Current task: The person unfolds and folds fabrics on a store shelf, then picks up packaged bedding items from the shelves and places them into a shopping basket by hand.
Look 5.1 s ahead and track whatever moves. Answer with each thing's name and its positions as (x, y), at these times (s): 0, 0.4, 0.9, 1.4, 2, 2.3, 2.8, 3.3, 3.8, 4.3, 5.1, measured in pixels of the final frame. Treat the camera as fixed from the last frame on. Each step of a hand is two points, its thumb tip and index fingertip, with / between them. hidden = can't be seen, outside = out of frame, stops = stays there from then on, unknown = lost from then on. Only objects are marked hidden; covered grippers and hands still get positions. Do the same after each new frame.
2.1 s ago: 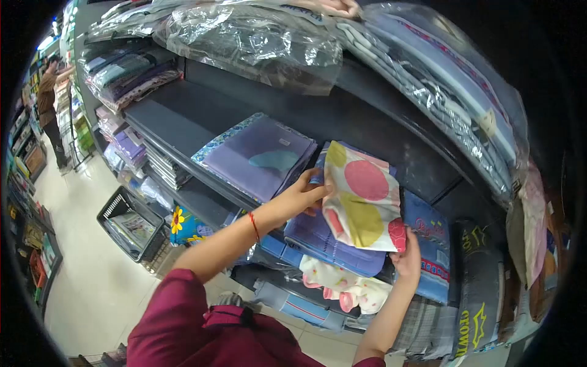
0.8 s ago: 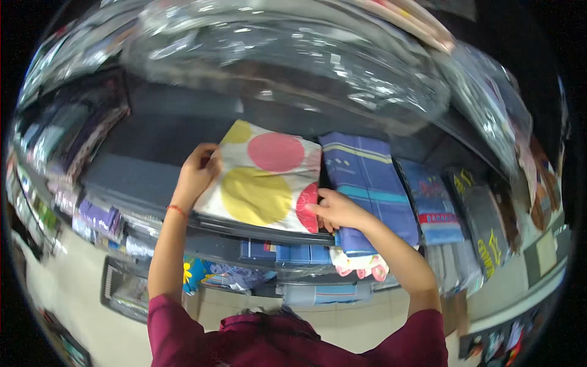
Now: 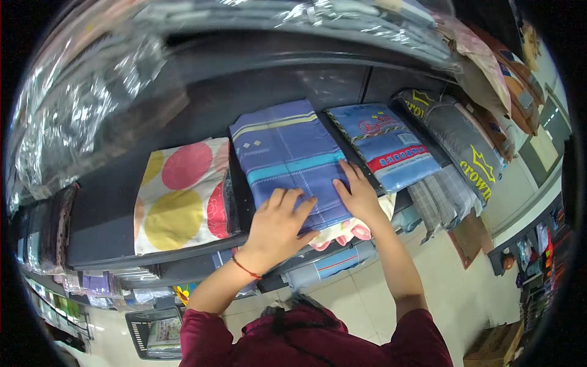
blue-purple striped fabric: (288, 165) (301, 163) (290, 168) (275, 167) (307, 159) (309, 161) (249, 177) (249, 182) (278, 177) (304, 171) (300, 171)
left hand: (313, 229)/(312, 202) (328, 202)/(321, 193) (255, 191)/(254, 183) (228, 219)/(222, 208) (340, 215)/(316, 186) (305, 194)/(297, 186) (164, 230)/(157, 228) (169, 246)/(162, 245) (244, 192)/(228, 178) (319, 230)/(297, 190) (280, 211)/(260, 193)
right hand: (338, 182)/(345, 160) (375, 164)/(364, 159) (361, 177)/(359, 163) (358, 177)/(359, 161) (366, 182)/(348, 146) (354, 198)/(345, 163) (350, 179)/(348, 164) (348, 178)/(346, 165) (348, 179)/(347, 165) (350, 178)/(348, 163) (347, 160)/(341, 150)

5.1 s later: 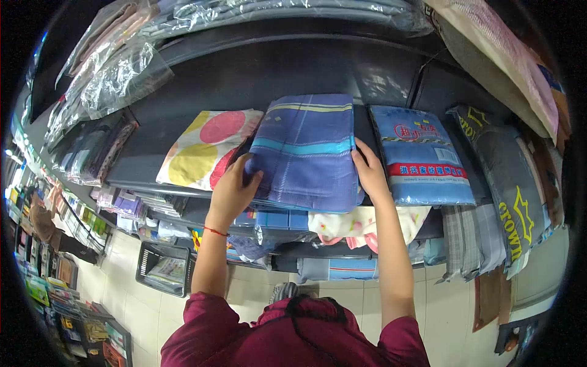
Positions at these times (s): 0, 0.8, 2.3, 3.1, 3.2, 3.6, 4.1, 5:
blue-purple striped fabric: (305, 151) (304, 146) (196, 142) (187, 140) stops
blue and yellow plaid fabric: (351, 127) (351, 127) (351, 127) (351, 127) (351, 127) (305, 149) (265, 150) (297, 153)
left hand: (261, 176)/(250, 156) (261, 159)/(259, 160) (164, 156)/(161, 139) (327, 210)/(337, 182) (329, 202)/(337, 182) (243, 139)/(261, 130) (173, 157)/(185, 142) (275, 215)/(276, 183)
right hand: (352, 152)/(355, 142) (353, 154)/(351, 137) (225, 142)/(227, 130) (356, 157)/(353, 147) (362, 156)/(358, 147) (358, 157)/(356, 147) (350, 158)/(348, 150) (289, 179)/(283, 174)

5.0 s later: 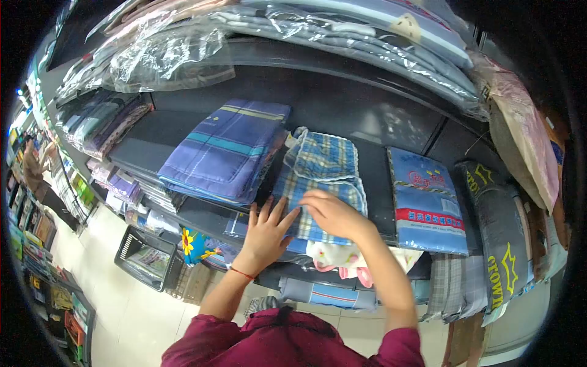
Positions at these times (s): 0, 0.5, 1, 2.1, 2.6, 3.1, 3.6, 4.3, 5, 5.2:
blue-purple striped fabric: (227, 150) (227, 150) (227, 150) (227, 150) (227, 150) (227, 150) (227, 150) (227, 150) (209, 194) (219, 197)
blue and yellow plaid fabric: (321, 182) (319, 185) (321, 183) (309, 252) (318, 258) (234, 144) (213, 145) (232, 148) (232, 152) (240, 154)
left hand: (288, 238)/(297, 208) (287, 236)/(292, 208) (270, 225)/(281, 203) (248, 290)/(263, 270) (254, 300)/(267, 278) (173, 174)/(163, 143) (151, 159)/(151, 148) (204, 123)/(203, 111) (199, 135)/(207, 135) (207, 134)/(215, 134)
right hand: (311, 207)/(304, 200) (346, 141)/(349, 124) (371, 240)/(363, 243) (346, 279)/(342, 261) (379, 250)/(372, 239) (298, 105)/(290, 100) (256, 107)/(255, 112) (261, 133)/(272, 126) (254, 144)/(265, 140) (263, 145)/(274, 142)

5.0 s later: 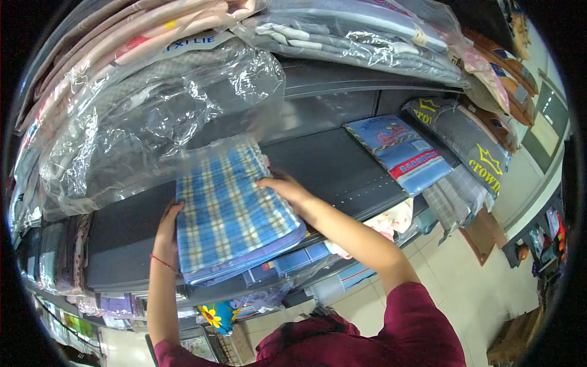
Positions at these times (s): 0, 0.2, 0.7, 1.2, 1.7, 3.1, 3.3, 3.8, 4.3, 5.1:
blue-purple striped fabric: (248, 259) (263, 254) (352, 213) (350, 212) (350, 212) hidden hidden hidden hidden hidden
blue and yellow plaid fabric: (231, 204) (245, 201) (340, 164) stops
green and white bedding package: (189, 355) (189, 355) (189, 355) (189, 355) (189, 355) (189, 355) (189, 355) (185, 350) (178, 351) outside
left hand: (181, 206)/(186, 201) (194, 200)/(196, 195) (308, 161)/(289, 156) (274, 282)/(268, 269) outside outside outside (168, 364)/(167, 362) (165, 361)/(165, 360) outside
right hand: (259, 183)/(258, 174) (271, 179)/(270, 171) (372, 154)/(366, 147) (383, 297)/(369, 297) (337, 354)/(328, 351) outside outside/(202, 366) (211, 358)/(216, 354) (197, 354)/(199, 351) outside

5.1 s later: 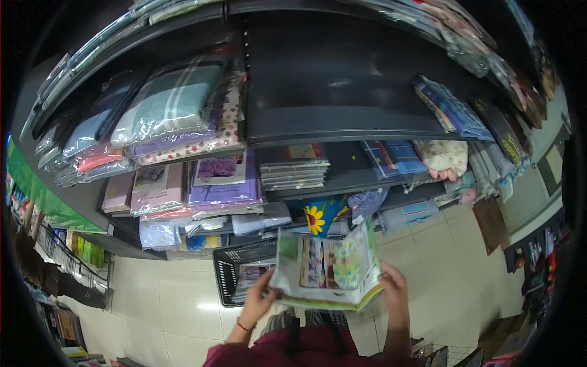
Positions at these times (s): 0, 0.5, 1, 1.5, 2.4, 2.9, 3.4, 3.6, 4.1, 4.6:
green and white bedding package: (326, 266) (380, 145) (348, 121) (319, 98) (302, 103) stops
left hand: (275, 290)/(271, 273) (294, 133)/(292, 111) (301, 128)/(301, 104) (305, 223)/(285, 207) (348, 240)/(339, 231) (321, 259)/(311, 248) (264, 294)/(258, 285) (250, 306)/(245, 301) (243, 286)/(234, 282) (238, 279)/(237, 275)
right hand: (380, 280)/(379, 265) (453, 186)/(451, 164) (367, 181)/(357, 179) (311, 197)/(294, 192) (328, 126)/(322, 115) (320, 214)/(314, 220) (287, 256)/(282, 258) (279, 272)/(277, 273) (292, 277)/(297, 273) (292, 266)/(291, 258)

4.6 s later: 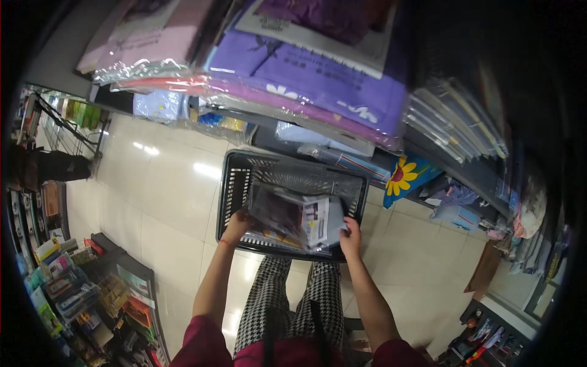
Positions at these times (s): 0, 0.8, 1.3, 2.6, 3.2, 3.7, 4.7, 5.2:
gray bedding package with orange pattern: (293, 218) outside (539, 258) hidden hidden hidden hidden hidden
gray bedding package with paw print: hidden hidden (288, 213) (288, 213) (288, 213) (287, 216) (290, 226) (331, 280)
left hand: (255, 221)/(255, 210) outside unknown

